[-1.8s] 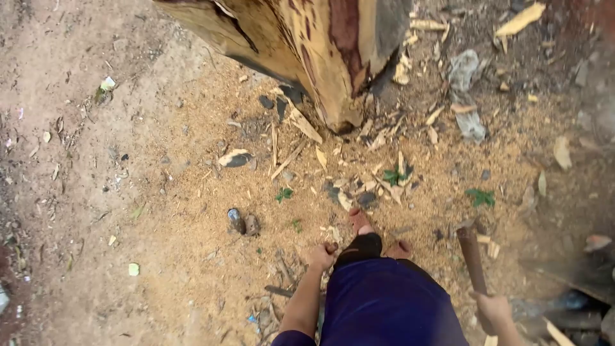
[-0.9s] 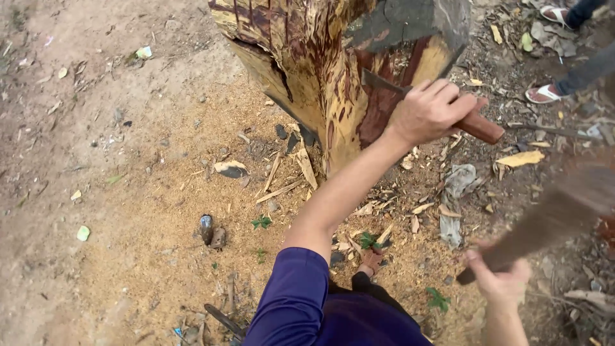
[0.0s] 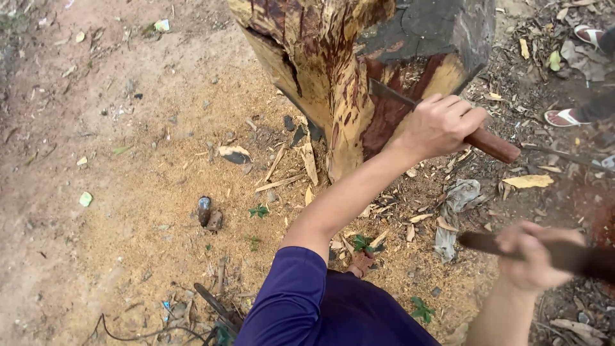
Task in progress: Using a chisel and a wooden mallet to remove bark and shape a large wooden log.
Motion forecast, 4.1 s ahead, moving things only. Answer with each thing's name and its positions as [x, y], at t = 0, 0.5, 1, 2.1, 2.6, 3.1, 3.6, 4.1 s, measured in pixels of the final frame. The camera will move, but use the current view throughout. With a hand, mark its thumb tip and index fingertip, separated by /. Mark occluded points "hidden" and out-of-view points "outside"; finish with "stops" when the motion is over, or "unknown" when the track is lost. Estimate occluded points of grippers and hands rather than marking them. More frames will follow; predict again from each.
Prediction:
wooden-handled chisel: [449, 123] [449, 121] [397, 123] [440, 118] [417, 122] [431, 166] [387, 224] [362, 164]
dark wooden mallet: [548, 254] [528, 234] [473, 180] [515, 171] [537, 248] [521, 239] [490, 237] [490, 279]
left hand: [493, 126]/[476, 117] [480, 128]/[470, 122] [441, 131]/[423, 129] [475, 119]/[467, 122] [455, 130]/[440, 133] [474, 178]/[462, 174] [409, 231]/[416, 225] [387, 172]/[380, 173]
right hand: [517, 228]/[513, 243] [518, 235]/[515, 237] [440, 218]/[445, 213] [449, 210]/[460, 210] [460, 213]/[469, 215] [458, 262]/[465, 266] [445, 266]/[446, 266] [421, 271]/[429, 270]

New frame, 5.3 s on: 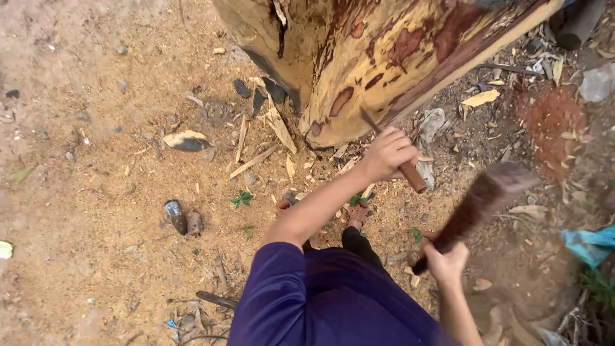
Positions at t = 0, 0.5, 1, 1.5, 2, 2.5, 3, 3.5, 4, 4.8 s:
wooden-handled chisel: [394, 152] [385, 141] [391, 137] [402, 175] [433, 166] [439, 159] [410, 156] [397, 162] [395, 158] [384, 157]
dark wooden mallet: [471, 213] [472, 196] [466, 209] [451, 232] [503, 262] [521, 225] [513, 230] [461, 296] [430, 211] [426, 205]
left hand: [419, 158]/[410, 157] [411, 138]/[400, 143] [413, 142]/[406, 139] [427, 182]/[419, 183] [456, 169]/[452, 168] [459, 163]/[455, 157] [432, 166]/[428, 161] [419, 174]/[411, 171] [412, 167]/[410, 163] [392, 170]/[398, 163]
right hand: [423, 243]/[424, 236] [421, 224]/[431, 225] [419, 213]/[425, 215] [414, 254]/[416, 249] [439, 268]/[445, 271] [455, 242]/[461, 242] [444, 243]/[452, 242] [396, 239]/[403, 248] [386, 230]/[391, 234] [375, 230]/[378, 236]

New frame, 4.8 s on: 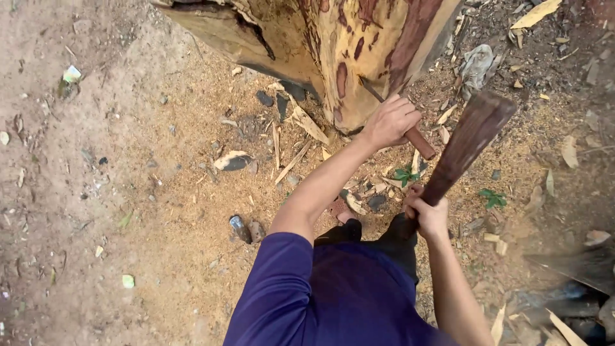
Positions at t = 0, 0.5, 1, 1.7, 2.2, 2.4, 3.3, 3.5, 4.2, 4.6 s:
wooden-handled chisel: [398, 118] [399, 109] [378, 133] [421, 109] [414, 111] [410, 116] [401, 107] [406, 111] [396, 115] [383, 124]
dark wooden mallet: [458, 159] [479, 166] [464, 192] [533, 211] [557, 277] [466, 189] [504, 188] [502, 236] [488, 250] [480, 236]
left hand: [412, 130]/[415, 121] [413, 122]/[411, 116] [396, 140]/[394, 132] [453, 114]/[451, 114] [440, 120]/[433, 114] [435, 122]/[426, 122] [423, 122]/[420, 117] [422, 124]/[422, 116] [425, 114]/[418, 121] [407, 125]/[402, 131]
right hand: [407, 199]/[411, 205] [419, 206]/[422, 215] [412, 200]/[419, 211] [457, 216]/[461, 219] [462, 220]/[485, 227] [404, 200]/[406, 202] [427, 207]/[435, 210] [423, 194]/[419, 204] [430, 204]/[431, 207] [418, 200]/[422, 206]

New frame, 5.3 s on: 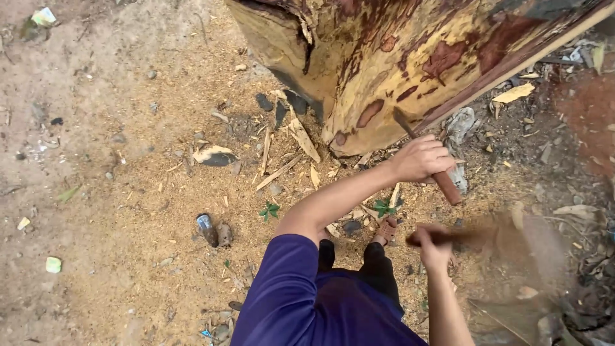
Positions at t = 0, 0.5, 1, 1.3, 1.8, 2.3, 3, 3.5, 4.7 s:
wooden-handled chisel: [428, 158] [403, 144] [288, 286] [290, 341] [327, 330] [343, 309] [272, 231] [382, 99] [400, 23]
dark wooden mallet: [480, 238] [473, 213] [437, 239] [453, 293] [440, 269] [450, 276] [404, 260] [423, 230] [453, 193]
left hand: [452, 169]/[447, 165] [422, 160]/[427, 144] [310, 264]/[306, 268] [300, 330]/[293, 329] [338, 322]/[327, 325] [347, 305]/[345, 297] [287, 234]/[285, 231] [418, 122]/[412, 119] [438, 47]/[420, 47]
right hand: [424, 229]/[427, 229] [421, 239]/[425, 247] [436, 270]/[440, 271] [464, 313]/[465, 314] [456, 288]/[454, 284] [459, 291]/[460, 290] [400, 284]/[404, 284] [390, 245]/[392, 243] [376, 144]/[380, 148]

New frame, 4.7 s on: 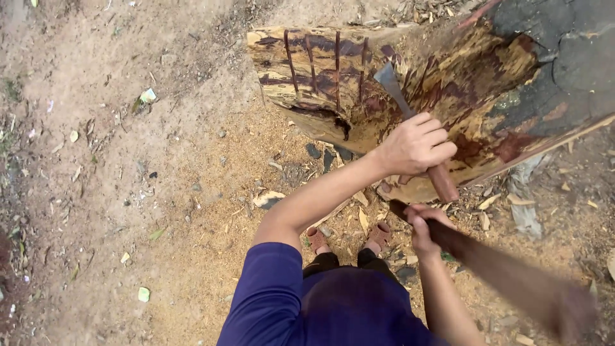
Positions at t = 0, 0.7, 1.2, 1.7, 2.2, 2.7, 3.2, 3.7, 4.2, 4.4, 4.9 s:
wooden-handled chisel: [418, 135] [394, 108] [410, 151] [454, 170] [434, 170] [426, 154] [429, 156] [430, 155] [408, 129] [418, 167] [420, 156]
dark wooden mallet: [495, 269] [453, 188] [486, 272] [520, 312] [515, 298] [459, 228] [477, 247] [470, 280] [439, 212] [468, 265] [478, 263]
left hand: [452, 157]/[440, 150] [432, 134]/[422, 134] [441, 182]/[435, 177] [485, 189]/[482, 183] [465, 185]/[459, 184] [454, 179]/[447, 176] [457, 175]/[453, 176] [459, 176]/[454, 174] [445, 157]/[447, 153] [447, 187]/[442, 188] [448, 176]/[444, 177]
right hand: [413, 216]/[417, 219] [385, 201]/[391, 202] [421, 255]/[426, 254] [453, 275]/[459, 276] [462, 277]/[463, 275] [405, 231]/[410, 234] [418, 244]/[425, 247] [428, 249]/[428, 252] [392, 234]/[396, 238] [405, 248]/[409, 248] [416, 250]/[436, 248]

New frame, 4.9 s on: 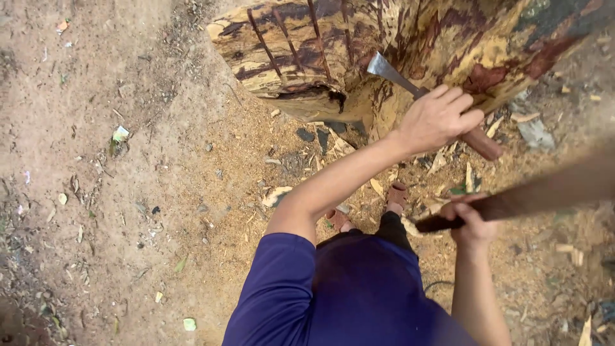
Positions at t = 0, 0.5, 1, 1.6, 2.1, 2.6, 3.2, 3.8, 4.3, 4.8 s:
wooden-handled chisel: [436, 107] [438, 105] [432, 102] [413, 108] [423, 93] [392, 163] [308, 269] [268, 277] [226, 204] [179, 73]
dark wooden mallet: [524, 199] [511, 208] [524, 188] [518, 170] [519, 147] [479, 171] [466, 252] [380, 242] [416, 268] [396, 237]
left hand: [473, 119]/[468, 121] [477, 119]/[471, 119] [476, 116]/[465, 115] [466, 114]/[455, 117] [473, 94]/[459, 97] [420, 157]/[415, 149] [316, 268]/[312, 250] [274, 276]/[269, 270] [234, 200]/[232, 196] [201, 81]/[197, 65]
right hand: [453, 205]/[474, 196] [461, 203]/[466, 208] [451, 198]/[458, 199] [455, 199]/[462, 197] [460, 176]/[463, 174] [464, 199]/[470, 197] [475, 271]/[484, 271] [386, 266]/[393, 270] [417, 294]/[430, 292] [390, 257]/[396, 254]

